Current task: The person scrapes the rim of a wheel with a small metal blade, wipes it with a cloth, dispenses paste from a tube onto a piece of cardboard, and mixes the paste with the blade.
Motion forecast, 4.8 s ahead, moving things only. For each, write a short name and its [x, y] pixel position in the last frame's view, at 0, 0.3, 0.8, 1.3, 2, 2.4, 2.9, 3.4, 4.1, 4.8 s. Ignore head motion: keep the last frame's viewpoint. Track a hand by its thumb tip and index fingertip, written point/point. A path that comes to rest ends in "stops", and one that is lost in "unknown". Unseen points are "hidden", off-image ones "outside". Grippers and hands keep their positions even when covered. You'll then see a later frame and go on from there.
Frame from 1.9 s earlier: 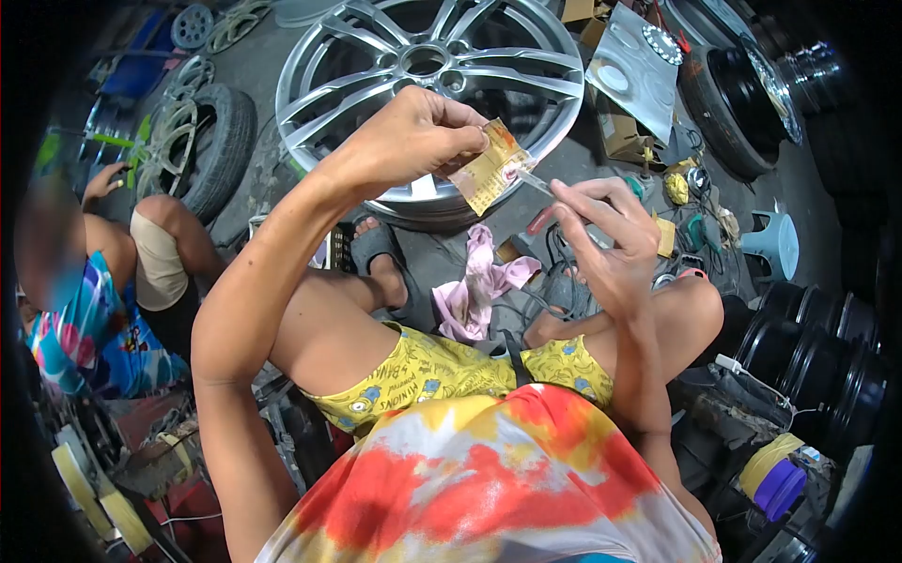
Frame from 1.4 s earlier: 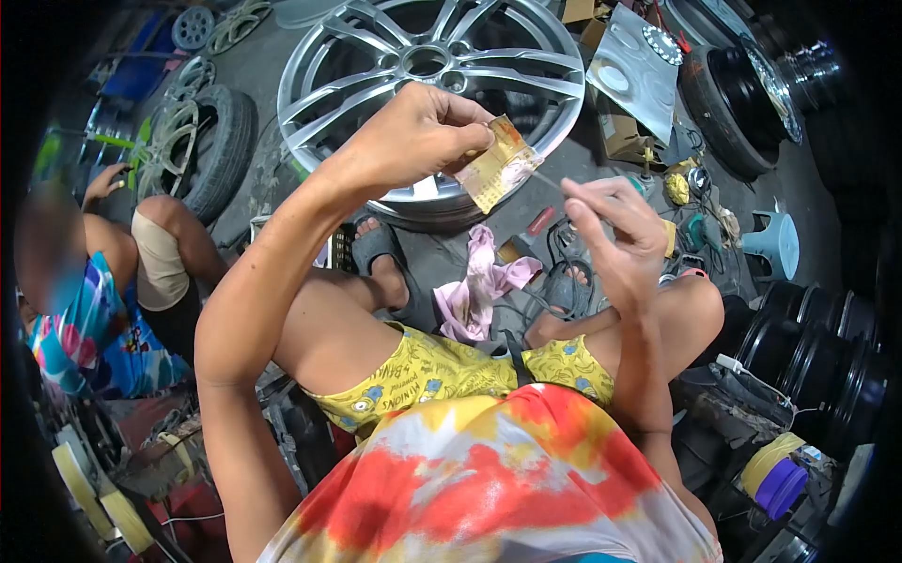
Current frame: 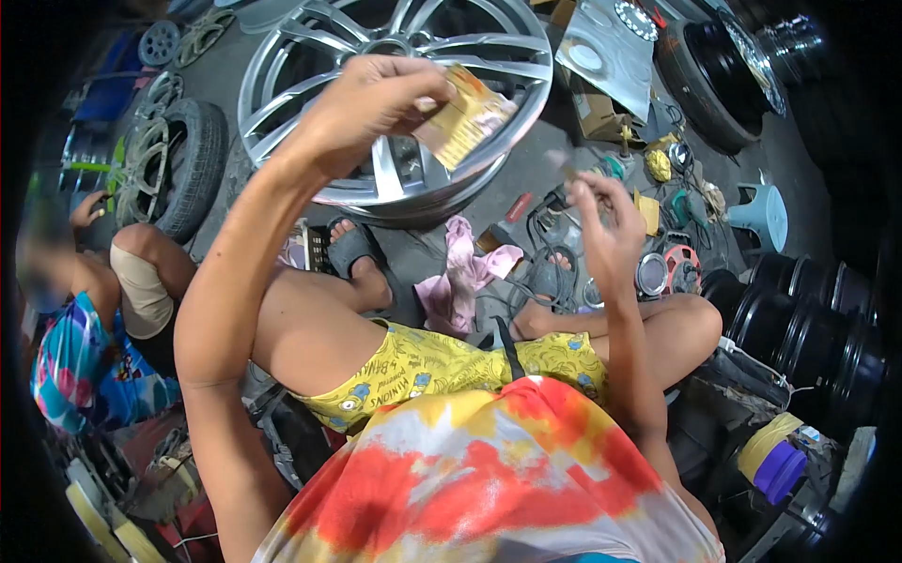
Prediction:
yellow cardboard piece: [467, 118] [442, 109] [359, 143] [541, 176] [477, 141] [463, 145] [455, 155] [462, 139] [449, 108] [479, 117]
small metal blade: [568, 169] [574, 197] [525, 200] [648, 109] [589, 111] [577, 120] [543, 122] [552, 112] [508, 116] [543, 109]
red paste tube: [519, 207] [519, 207] [556, 159] [605, 97] [469, 96] [476, 122] [472, 124] [445, 86] [411, 53] [441, 49]
left hand: [448, 87]/[457, 94] [429, 79]/[436, 84] [346, 119]/[350, 117] [529, 155]/[535, 143] [461, 138]/[471, 127] [458, 147]/[474, 129] [445, 148]/[463, 128] [450, 127]/[457, 112] [431, 79]/[429, 79] [454, 74]/[453, 80]
right hand: [577, 187]/[578, 175] [557, 191]/[563, 199] [512, 200]/[529, 210] [593, 111]/[600, 108] [599, 124]/[595, 93] [594, 133]/[601, 103] [564, 135]/[563, 107] [569, 124]/[570, 107] [532, 136]/[528, 115] [562, 115]/[553, 104]

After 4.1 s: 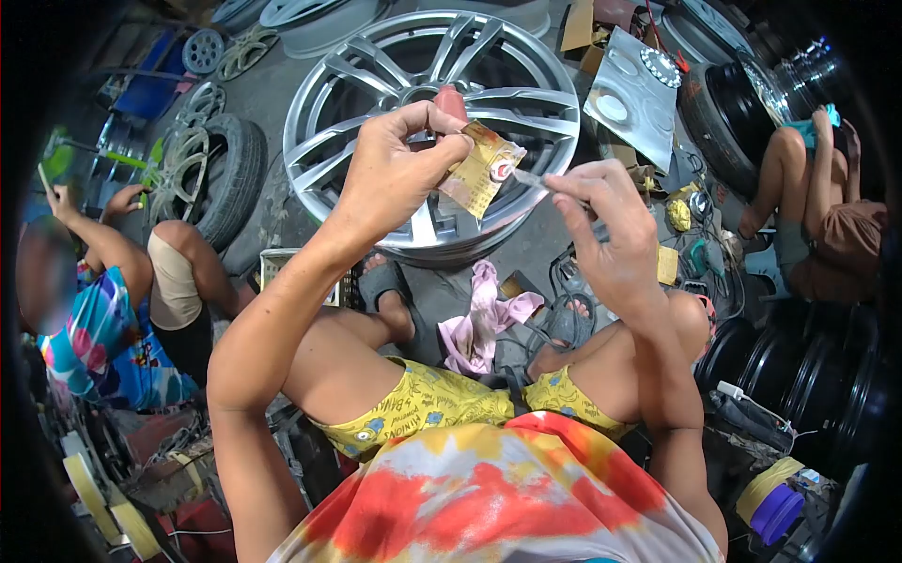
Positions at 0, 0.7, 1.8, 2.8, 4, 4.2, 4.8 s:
yellow cardboard piece: [482, 169] [508, 181] [499, 172] [500, 159] [506, 168] [512, 171] [525, 174]
small metal blade: [534, 180] [566, 174] [543, 189] [553, 187] [540, 183] [566, 173] [569, 177]
red paste tube: [450, 107] [482, 107] [481, 114] [492, 99] [490, 93] [503, 93] [526, 100]
left hand: [468, 141]/[466, 139] [488, 140]/[487, 144] [476, 138]/[481, 137] [484, 123]/[484, 129] [491, 129]/[495, 131] [495, 132]/[499, 133] [513, 133]/[510, 139]
right hand: [554, 199]/[551, 180] [582, 180]/[574, 169] [559, 210]/[560, 176] [567, 211]/[572, 173] [576, 204]/[567, 176] [589, 196]/[583, 168] [594, 206]/[586, 180]

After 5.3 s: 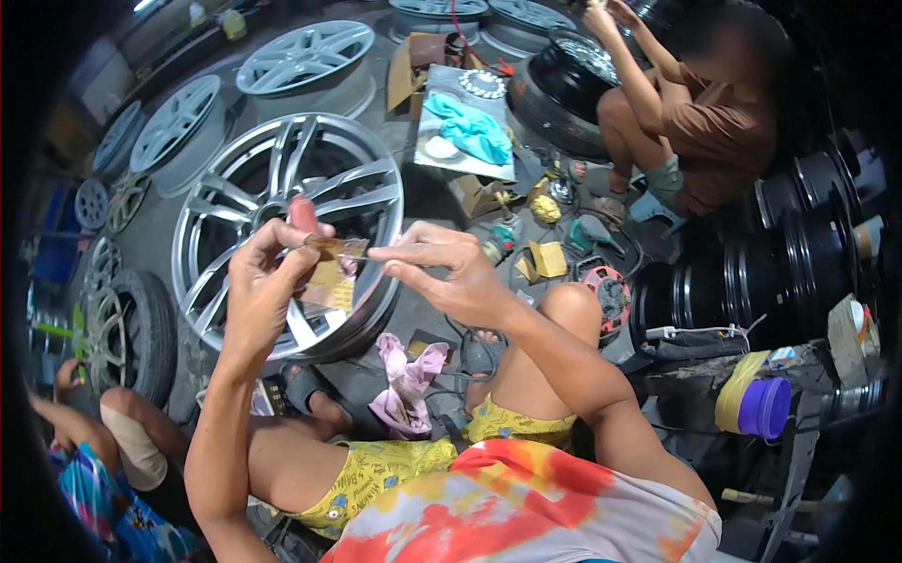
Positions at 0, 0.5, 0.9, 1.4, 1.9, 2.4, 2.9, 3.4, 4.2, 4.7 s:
yellow cardboard piece: [333, 273] [326, 276] [324, 276] [321, 274] [326, 269] [327, 273] [315, 257] [308, 252] [313, 258] [317, 258]
small metal blade: [361, 258] [358, 260] [358, 263] [356, 262] [357, 259] [371, 260] [361, 255] [358, 266] [362, 238] [369, 274]
red paste tube: [302, 217] [294, 219] [291, 221] [288, 218] [289, 219] [295, 221] [279, 211] stops
left hand: [310, 248]/[310, 248] [304, 253]/[304, 251] [305, 251]/[304, 249] [300, 250]/[298, 249] [298, 244]/[299, 247] [304, 251]/[305, 252] [291, 237]/[295, 239] [281, 233]/[285, 233] [286, 237]/[287, 240] [289, 235]/[291, 241]
right hand: [393, 267]/[377, 250] [390, 268]/[370, 253] [387, 269]/[370, 252] [386, 269]/[370, 254] [386, 266]/[367, 249] [384, 263]/[373, 256] [383, 269]/[368, 255] [383, 277]/[365, 249] [384, 258]/[369, 238] [382, 273]/[369, 266]

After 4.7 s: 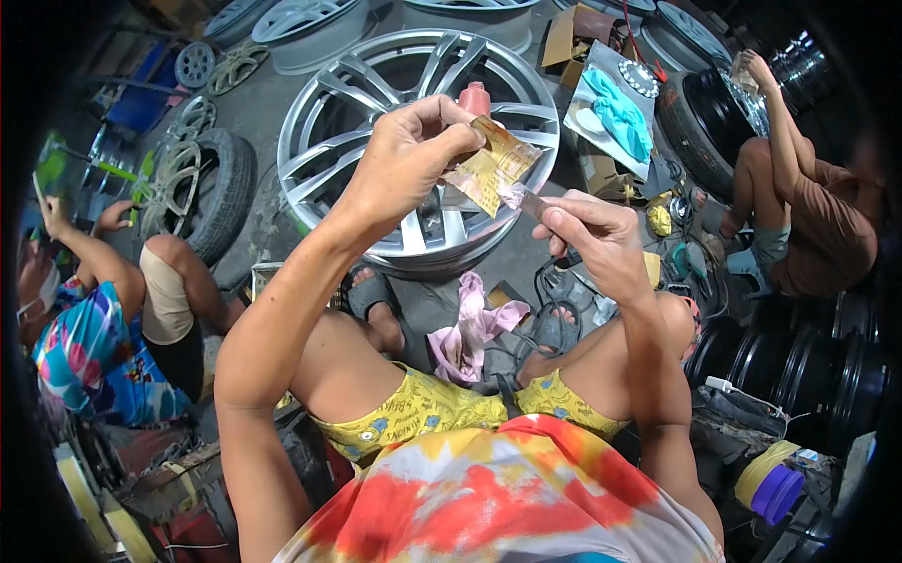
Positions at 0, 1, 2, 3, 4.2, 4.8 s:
small metal blade: [534, 205] [521, 189] [531, 204] [532, 177] stops
left hand: [472, 131]/[471, 138] [466, 130]/[466, 132] [471, 129]/[472, 133] [463, 129]/[463, 132] [474, 113]/[474, 119] [482, 128]/[478, 131]
right hand: [550, 211]/[536, 199] [546, 206]/[539, 180] [548, 212]/[533, 196] [548, 206]/[543, 178] stops

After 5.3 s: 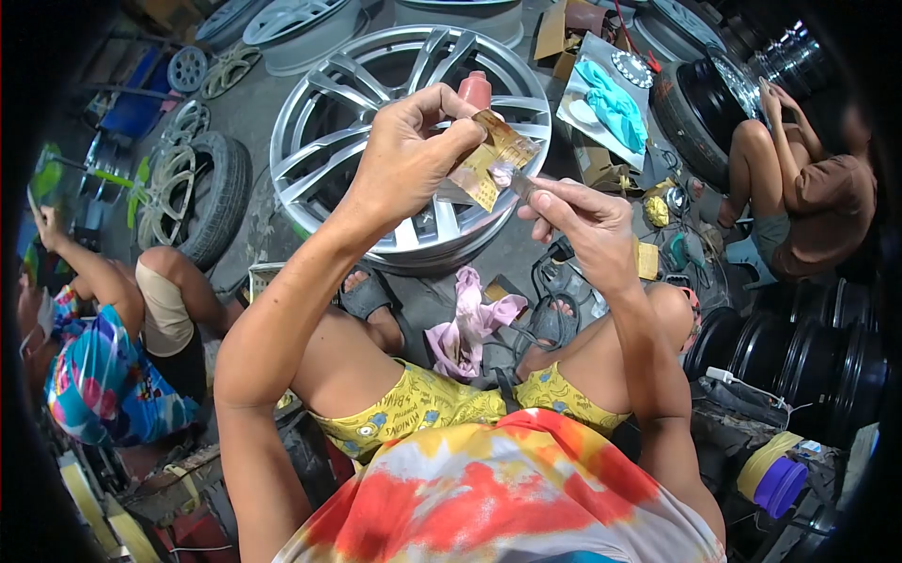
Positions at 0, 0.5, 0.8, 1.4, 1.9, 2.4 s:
yellow cardboard piece: [493, 159] [491, 145] [475, 141] [487, 161] [490, 234] [527, 300]
small metal blade: [523, 186] [527, 166] [522, 184] [523, 192] [627, 175] [649, 182]
red paste tube: [475, 91] [474, 93] [454, 83] [473, 97] [509, 177] hidden
left hand: [474, 122]/[471, 129] [467, 115]/[471, 116] [453, 109]/[454, 110] [472, 124]/[471, 129] [490, 206]/[491, 205] [546, 273]/[544, 275]
right hand: [543, 195]/[530, 175] [538, 195]/[543, 166] [549, 207]/[546, 182] [548, 207]/[539, 188] [640, 197]/[640, 184] [666, 200]/[662, 195]

